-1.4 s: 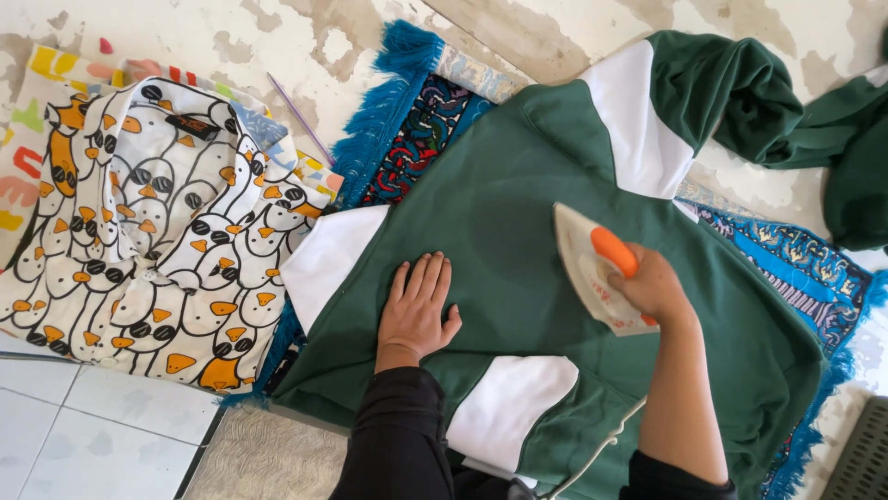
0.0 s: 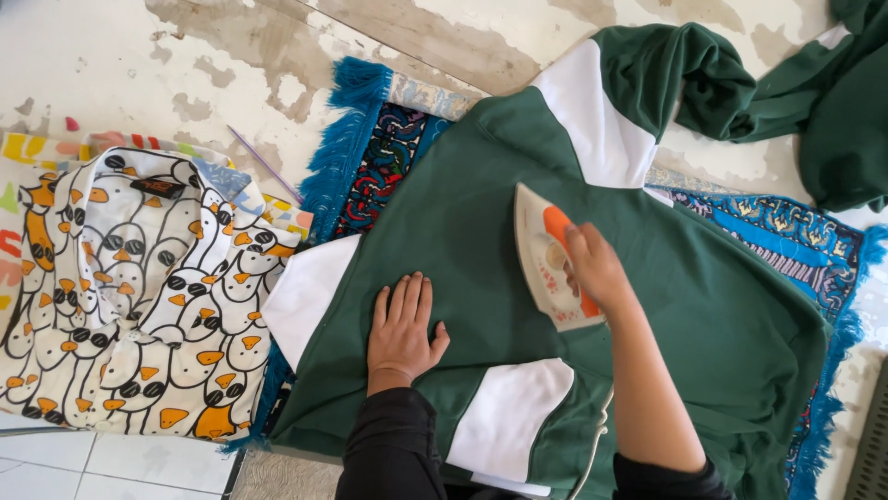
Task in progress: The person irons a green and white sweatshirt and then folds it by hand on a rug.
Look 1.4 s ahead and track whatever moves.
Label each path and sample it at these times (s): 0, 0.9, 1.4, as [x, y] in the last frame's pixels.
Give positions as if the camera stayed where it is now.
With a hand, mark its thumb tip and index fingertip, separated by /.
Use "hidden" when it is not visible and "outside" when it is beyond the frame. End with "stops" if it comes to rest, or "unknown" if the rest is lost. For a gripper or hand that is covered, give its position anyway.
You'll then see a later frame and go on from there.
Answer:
white iron with orange handle: [556, 258] [538, 316] [548, 236]
right hand: [570, 228]/[567, 252] [539, 303]/[547, 313] [552, 206]/[557, 233]

